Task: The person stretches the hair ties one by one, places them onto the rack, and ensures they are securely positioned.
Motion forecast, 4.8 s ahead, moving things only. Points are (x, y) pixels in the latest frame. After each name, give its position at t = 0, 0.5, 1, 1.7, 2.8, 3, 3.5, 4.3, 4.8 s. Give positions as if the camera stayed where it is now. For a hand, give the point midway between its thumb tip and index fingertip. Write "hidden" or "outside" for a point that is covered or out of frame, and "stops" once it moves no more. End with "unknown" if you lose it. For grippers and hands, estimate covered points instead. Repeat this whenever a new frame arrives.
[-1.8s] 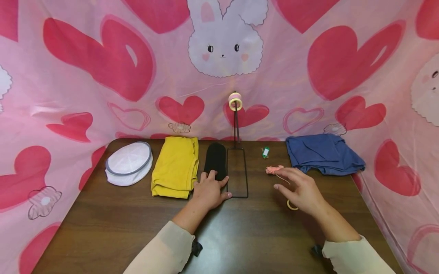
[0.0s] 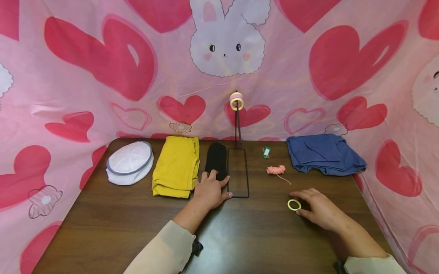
yellow hair tie: (294, 205) (293, 201) (281, 196) (266, 190) (248, 167) (247, 162) (246, 151) (244, 138) (242, 128)
right hand: (295, 205) (292, 201) (281, 194) (266, 187) (250, 168) (249, 163) (249, 151) (247, 138) (244, 129)

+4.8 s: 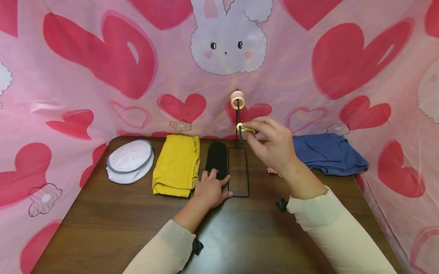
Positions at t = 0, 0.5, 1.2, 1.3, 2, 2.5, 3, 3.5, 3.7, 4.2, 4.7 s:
yellow hair tie: (243, 127) (241, 117) (238, 105) stops
right hand: (245, 128) (242, 118) (243, 109) (243, 112) (254, 130) (269, 146) (279, 162) (290, 175) (291, 180) (299, 190) (307, 197)

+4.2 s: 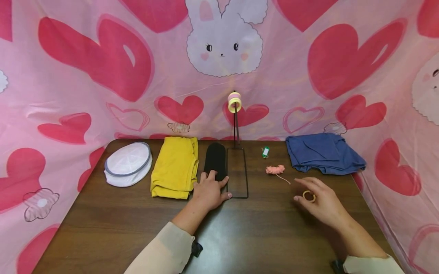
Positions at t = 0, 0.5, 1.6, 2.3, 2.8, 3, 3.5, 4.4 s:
yellow hair tie: (309, 196) (309, 196) (307, 196) (295, 191) (282, 182) (277, 178) (264, 169) (246, 155)
right hand: (297, 190) (306, 197) (309, 196) (296, 191) (283, 184) (279, 179) (266, 171) (249, 158)

